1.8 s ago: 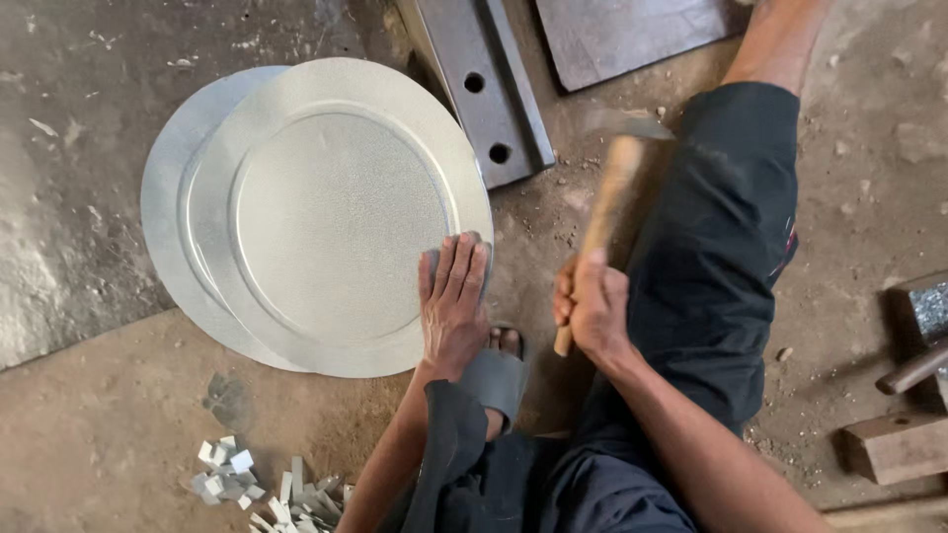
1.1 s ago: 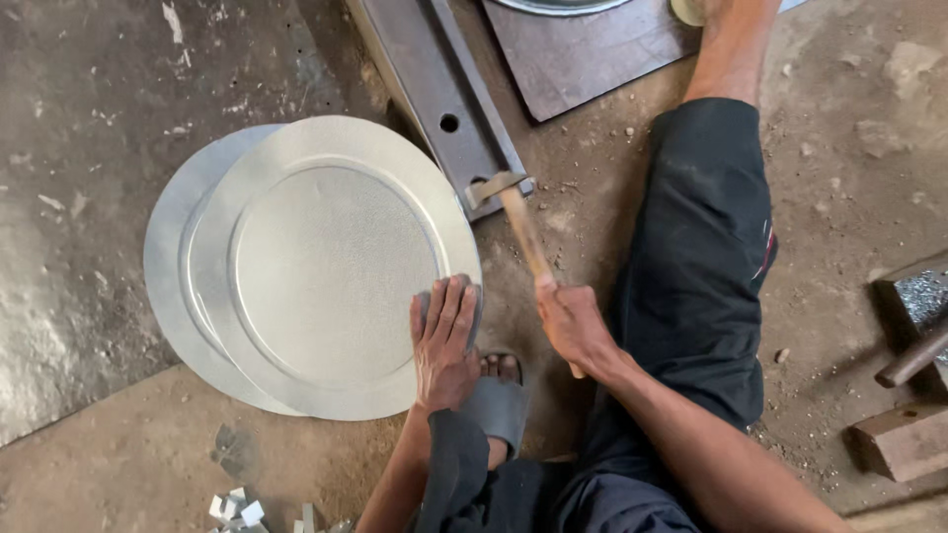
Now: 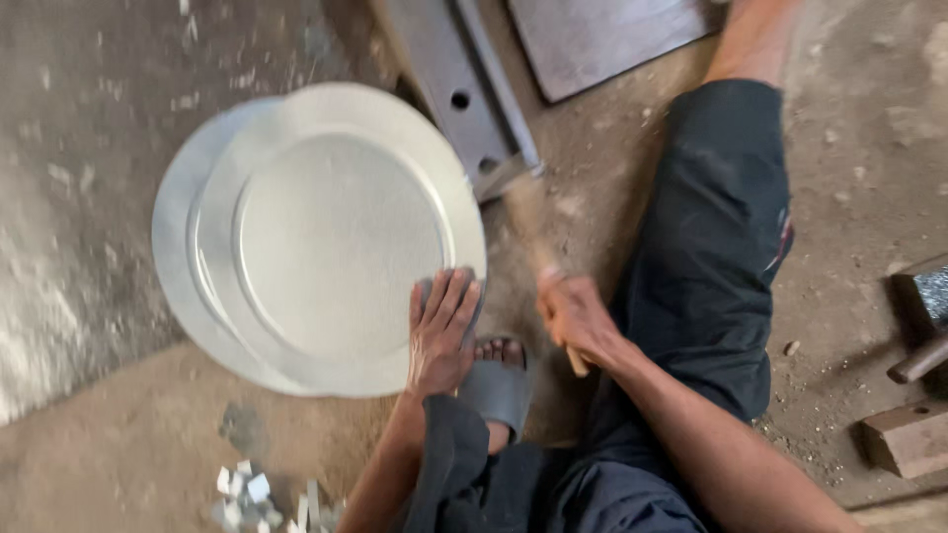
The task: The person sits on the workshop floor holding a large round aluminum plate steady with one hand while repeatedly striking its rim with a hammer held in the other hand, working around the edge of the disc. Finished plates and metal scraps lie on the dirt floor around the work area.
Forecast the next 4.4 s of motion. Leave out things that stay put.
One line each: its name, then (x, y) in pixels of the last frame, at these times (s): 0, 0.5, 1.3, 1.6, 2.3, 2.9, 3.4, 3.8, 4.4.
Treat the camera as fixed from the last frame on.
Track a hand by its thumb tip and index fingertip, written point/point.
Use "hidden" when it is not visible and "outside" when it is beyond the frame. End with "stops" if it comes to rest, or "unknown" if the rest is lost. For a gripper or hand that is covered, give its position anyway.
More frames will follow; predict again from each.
wooden-handled hammer: (544, 255) (540, 257) (575, 229) (587, 228) (596, 223) (610, 225) (601, 224) (626, 213) (621, 216)
left hand: (465, 326)/(474, 284) (505, 303)/(468, 245) (479, 285)/(472, 225) (481, 294)/(476, 233) (484, 296)/(479, 241) (490, 308)/(485, 251) (502, 322)/(479, 260) (480, 306)/(484, 256) (481, 323)/(481, 271)
right hand: (551, 269)/(549, 303) (544, 264)/(553, 309) (576, 247)/(567, 277) (589, 261)/(579, 293) (600, 242)/(583, 281) (600, 250)/(587, 280) (603, 260)/(585, 294) (615, 241)/(591, 268) (603, 261)/(589, 276)

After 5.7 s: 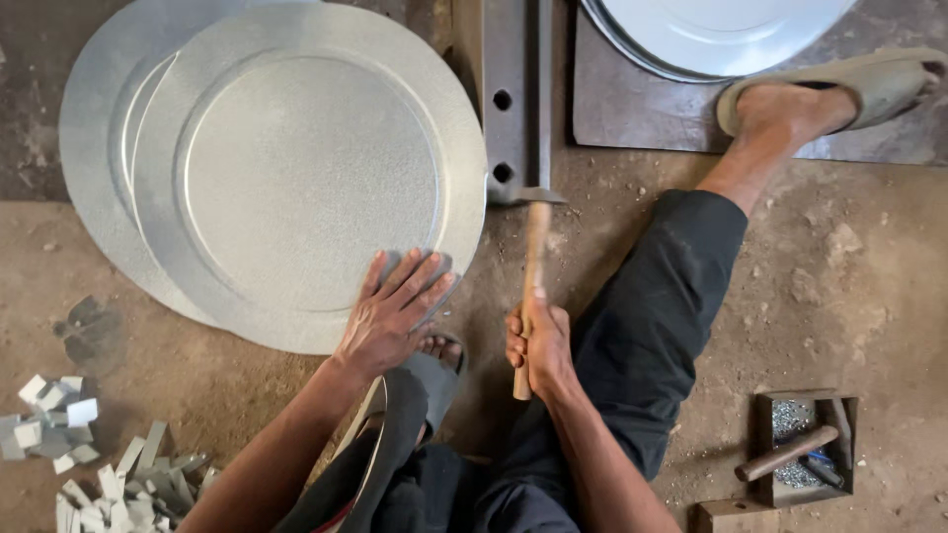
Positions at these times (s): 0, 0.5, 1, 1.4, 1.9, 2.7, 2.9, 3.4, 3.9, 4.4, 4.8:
wooden-handled hammer: (533, 278) (525, 269) (585, 266) (562, 274) (575, 264) (542, 265) (558, 271) (611, 272) (553, 275) (532, 268) (559, 276)
left hand: (427, 328)/(448, 279) (476, 286)/(466, 220) (450, 275)/(472, 224) (456, 278)/(476, 221) (445, 286)/(474, 234) (441, 287)/(470, 241) (443, 296)/(470, 244) (440, 302)/(469, 251) (436, 293)/(466, 252) (423, 299)/(460, 266) (432, 301)/(462, 267)
right hand: (539, 293)/(520, 322) (529, 280)/(517, 317) (574, 295)/(541, 319) (566, 291)/(539, 318) (571, 292)/(536, 315) (540, 289)/(528, 321) (557, 292)/(534, 313) (591, 307)/(557, 321) (558, 291)/(530, 312) (528, 299)/(526, 328) (565, 295)/(531, 316)

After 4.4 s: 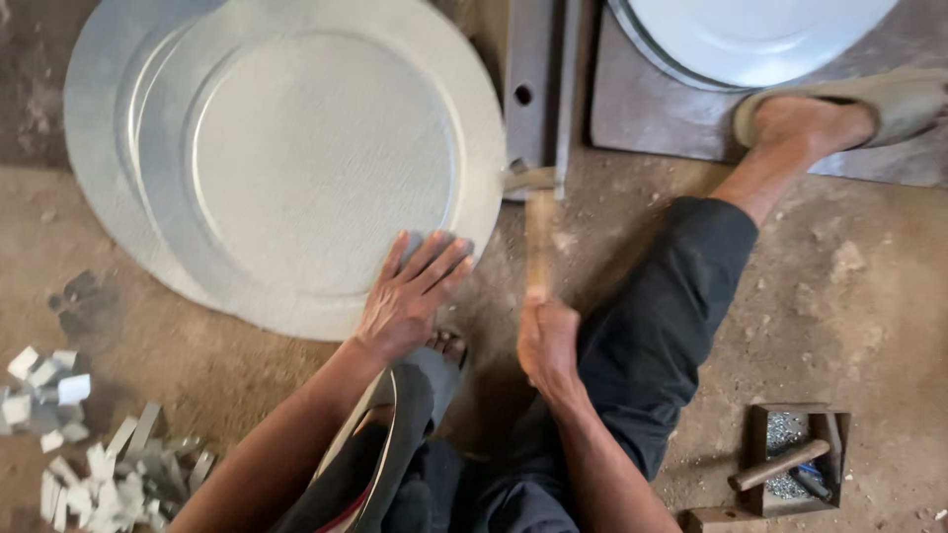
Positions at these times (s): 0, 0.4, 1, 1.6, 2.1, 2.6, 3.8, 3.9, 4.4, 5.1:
wooden-handled hammer: (538, 266) (564, 276) (577, 265) (533, 275) (533, 267) (551, 275) (512, 282) (533, 278) (518, 277) (561, 273)
left hand: (428, 291)/(467, 260) (436, 293)/(470, 261) (422, 299)/(463, 269) (484, 300)/(483, 229) (453, 265)/(478, 209) (453, 264)/(480, 209) (442, 279)/(474, 232) (441, 275)/(476, 232) (431, 287)/(472, 238) (430, 296)/(470, 251)
right hand: (532, 297)/(528, 326) (570, 295)/(534, 315) (574, 291)/(539, 312) (531, 284)/(520, 325) (529, 294)/(513, 321) (537, 295)/(521, 322) (500, 310)/(491, 338) (526, 308)/(507, 326) (518, 299)/(499, 337) (551, 302)/(523, 319)

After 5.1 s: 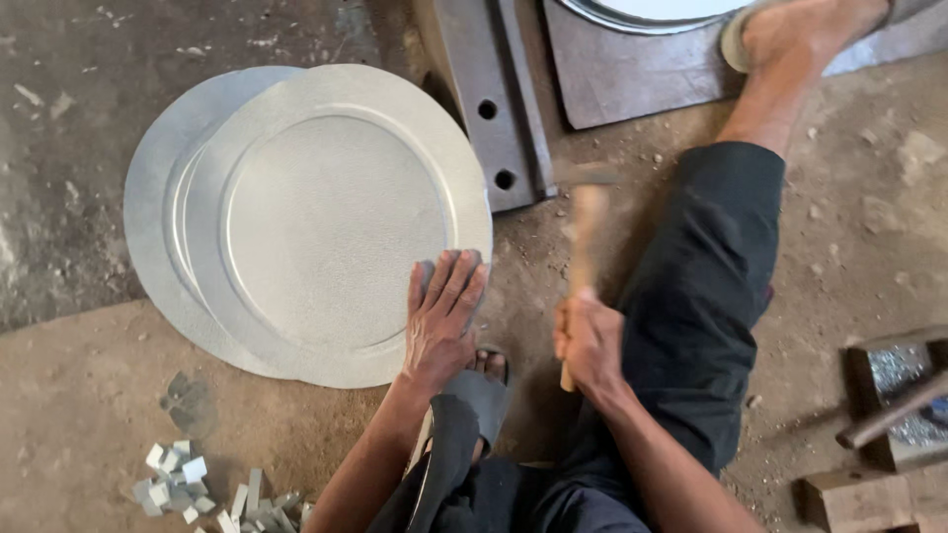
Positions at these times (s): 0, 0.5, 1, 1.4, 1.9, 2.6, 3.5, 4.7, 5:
wooden-handled hammer: (582, 264) (546, 282) (567, 272) (555, 269) (567, 266) (564, 260) (555, 245) (552, 238) (556, 228)
left hand: (461, 321)/(482, 270) (461, 326)/(478, 277) (457, 330)/(477, 281) (449, 343)/(474, 290) (462, 347)/(474, 298) (439, 344)/(471, 307) (447, 328)/(473, 283) (597, 293)/(625, 248) (635, 297)/(658, 251)
right hand: (578, 295)/(558, 318) (552, 302)/(544, 339) (574, 292)/(551, 329) (556, 289)/(543, 325) (547, 308)/(552, 324) (562, 281)/(547, 312) (558, 245)/(552, 283) (543, 229)/(541, 258) (556, 232)/(556, 261)

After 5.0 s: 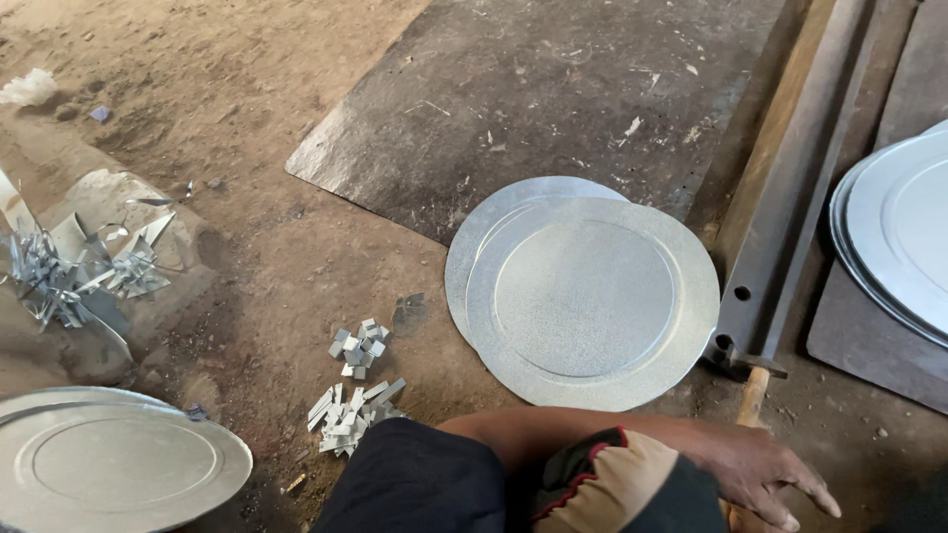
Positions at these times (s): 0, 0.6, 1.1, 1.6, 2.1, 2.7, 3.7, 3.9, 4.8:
wooden-handled hammer: (744, 432) (733, 441) (742, 458) (738, 466) (734, 446) (767, 474) (718, 451) (778, 484) (728, 457)
left hand: outside/(849, 522) outside (744, 401)/(750, 353) (687, 425)/(697, 354) (658, 408)/(685, 355) (653, 412)/(686, 362) (646, 416)/(687, 372) (644, 416)/(685, 371) (635, 417)/(678, 382)
right hand: (743, 434)/(724, 461) (716, 435)/(709, 461) (714, 458)/(709, 482) (725, 478)/(708, 505) (717, 460)/(700, 482) (722, 473)/(689, 493) (710, 464)/(692, 495) (739, 482)/(701, 492) (734, 474)/(692, 490)

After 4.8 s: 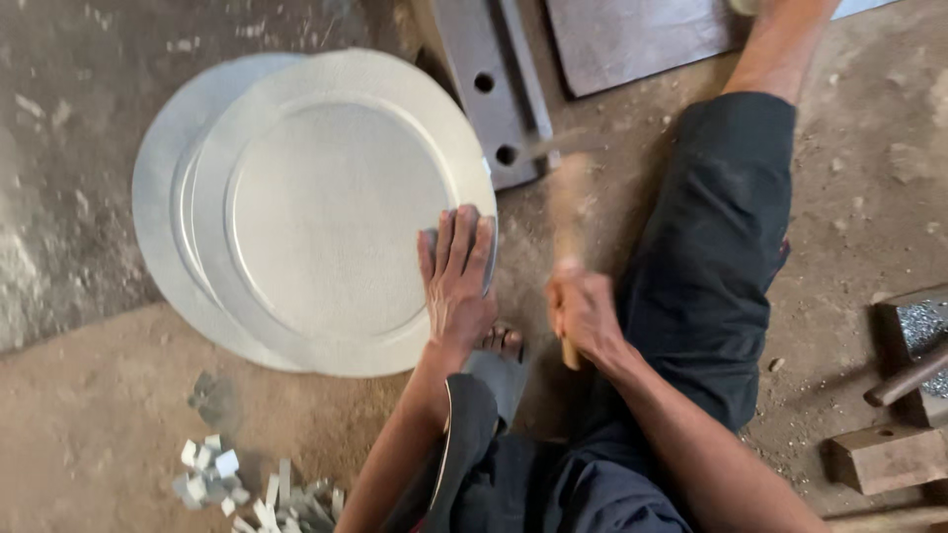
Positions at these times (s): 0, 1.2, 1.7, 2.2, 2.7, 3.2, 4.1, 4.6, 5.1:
wooden-handled hammer: (567, 243) (550, 255) (618, 221) (582, 242) (548, 256) (591, 243) (585, 236) (600, 229) (549, 243)
left hand: (479, 277)/(485, 221) (478, 283)/(487, 231) (475, 288)/(486, 241) (470, 298)/(485, 253) (469, 306)/(485, 260) (470, 317)/(480, 267) (473, 323)/(481, 277) (475, 318)/(480, 277) (506, 252)/(474, 195)
right hand: (580, 256)/(562, 294) (553, 274)/(552, 306) (589, 253)/(570, 287) (575, 271)/(563, 304) (556, 274)/(546, 298) (573, 267)/(565, 299) (576, 258)/(565, 293) (587, 247)/(562, 283) (552, 250)/(553, 295)

